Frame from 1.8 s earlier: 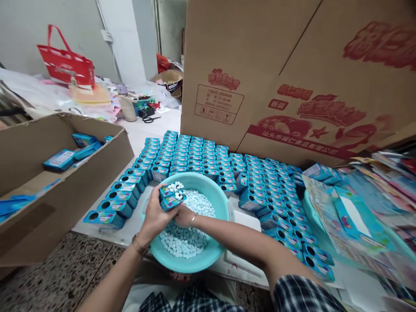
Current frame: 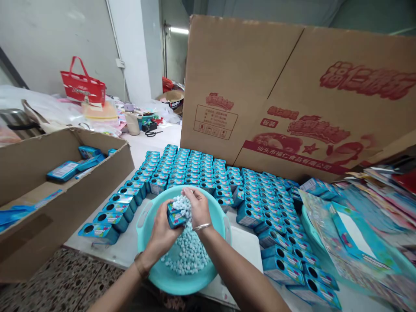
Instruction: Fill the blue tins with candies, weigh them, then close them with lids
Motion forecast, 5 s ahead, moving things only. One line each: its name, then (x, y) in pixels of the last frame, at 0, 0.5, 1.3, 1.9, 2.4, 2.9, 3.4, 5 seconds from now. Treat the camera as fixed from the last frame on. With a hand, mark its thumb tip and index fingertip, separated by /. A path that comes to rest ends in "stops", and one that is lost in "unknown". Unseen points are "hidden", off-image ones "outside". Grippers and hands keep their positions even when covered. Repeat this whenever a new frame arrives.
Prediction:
blue candy tin: (174, 209) (175, 208) (177, 212) (161, 213) (165, 215) (179, 217) (182, 215) (256, 222)
blue candy tin: (177, 219) (175, 220) (176, 224) (156, 224) (157, 227) (178, 226) (183, 227) (265, 232)
handful of pale blue candies: hidden hidden hidden hidden (186, 239) (195, 214) (201, 213) hidden
left hand: (181, 224)/(174, 202) (178, 224)/(176, 202) (178, 230)/(176, 204) (165, 232)/(157, 204) (165, 235)/(160, 206) (175, 231)/(179, 207) (182, 230)/(183, 205) (269, 246)/(261, 218)
right hand: (186, 189)/(183, 190) (188, 188)/(185, 191) (196, 195)/(191, 197) (176, 258)/(177, 241) (178, 227)/(177, 231) (204, 203)/(201, 202) (210, 200)/(207, 199) (201, 227)/(200, 225)

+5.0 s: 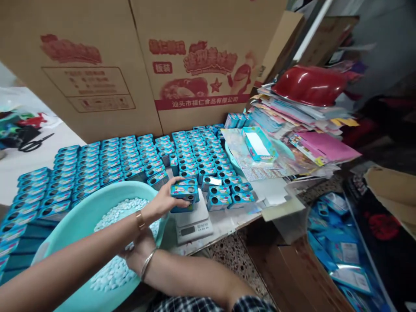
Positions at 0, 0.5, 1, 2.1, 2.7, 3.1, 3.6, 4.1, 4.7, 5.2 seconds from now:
blue candy tin: (186, 184) (193, 189) (193, 196) (196, 191) (194, 195) (186, 196) (186, 196) (186, 196) (186, 196) (192, 197)
blue candy tin: (185, 193) (188, 200) (91, 201) (114, 219) stops
handful of pale blue candies: hidden hidden (130, 236) (203, 181) (211, 177) (243, 182) (236, 186) (231, 188) (234, 193) (226, 193)
left hand: (190, 203)/(186, 179) (193, 211)/(195, 193) (103, 203)/(88, 186) (199, 198)/(200, 182) (196, 202)/(197, 187) (170, 194)/(165, 172) (168, 200)/(171, 188) (181, 196)/(182, 201) (179, 196)/(175, 176) (190, 202)/(191, 194)

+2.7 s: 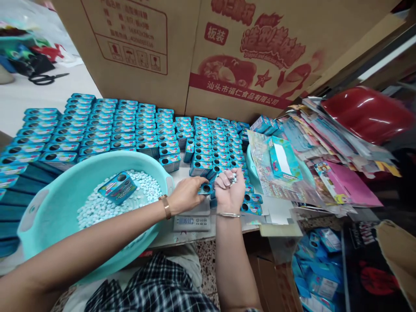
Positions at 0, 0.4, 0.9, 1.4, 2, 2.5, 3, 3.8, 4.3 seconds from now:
blue candy tin: (205, 189) (202, 190) (202, 190) (202, 190) (202, 190) (204, 191) (221, 189) (209, 187) (203, 190)
handful of pale blue candies: (232, 179) (267, 196) (256, 196) (250, 197) (250, 203) (240, 199) (228, 192) (237, 194) (261, 202)
left hand: (205, 197)/(210, 182) (187, 183)/(186, 157) (183, 189)/(187, 176) (194, 188)/(193, 192) (196, 188)/(196, 165) (199, 196)/(203, 187) (209, 189)/(224, 183) (204, 190)/(209, 180) (195, 185)/(190, 143)
right hand: (240, 164)/(235, 173) (275, 182)/(275, 190) (263, 182)/(262, 189) (257, 183)/(254, 190) (257, 193)/(260, 195) (250, 191)/(249, 193) (233, 182)/(234, 184) (244, 181)/(244, 186) (266, 192)/(267, 196)

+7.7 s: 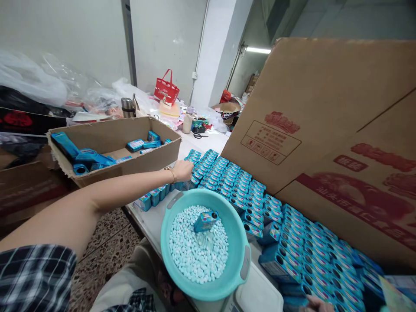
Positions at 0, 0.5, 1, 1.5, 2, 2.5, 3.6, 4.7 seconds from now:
blue candy tin: (205, 222) (205, 222) (205, 222) (212, 220) (294, 301) (307, 305) (286, 300) (289, 300)

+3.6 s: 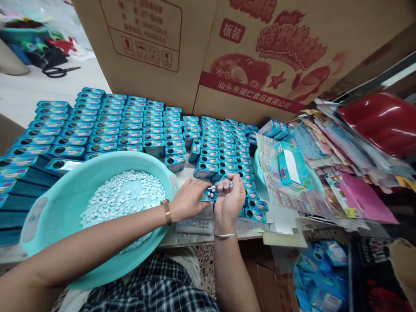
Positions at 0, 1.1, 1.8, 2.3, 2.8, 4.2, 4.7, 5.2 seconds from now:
handful of pale blue candies: (227, 186) (241, 190) (231, 190) (262, 208) (266, 223) (244, 202) hidden hidden
left hand: (208, 204)/(212, 188) (205, 204)/(218, 189) (203, 206)/(209, 183) (194, 197)/(196, 178) (208, 247)/(211, 234) (214, 220)/(209, 219) unknown
right hand: (238, 174)/(230, 178) (251, 179)/(246, 185) (244, 179)/(238, 183) (270, 197)/(269, 201) (272, 213)/(270, 218) (252, 191)/(247, 196) (237, 179)/(230, 182) (236, 179)/(229, 183)

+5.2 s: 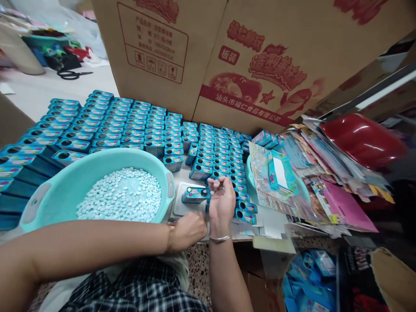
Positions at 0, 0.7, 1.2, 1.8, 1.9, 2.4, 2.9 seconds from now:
left hand: (200, 225)/(199, 231) (198, 187)/(203, 190) (204, 188)/(206, 193) (195, 170)/(196, 162) (185, 175)/(188, 167) (161, 191)/(167, 182) (182, 194)/(190, 180)
right hand: (227, 177)/(221, 180) (260, 203)/(256, 206) (255, 199)/(249, 203) (246, 194)/(240, 193) (239, 191)/(233, 190) (205, 188)/(204, 189) unknown

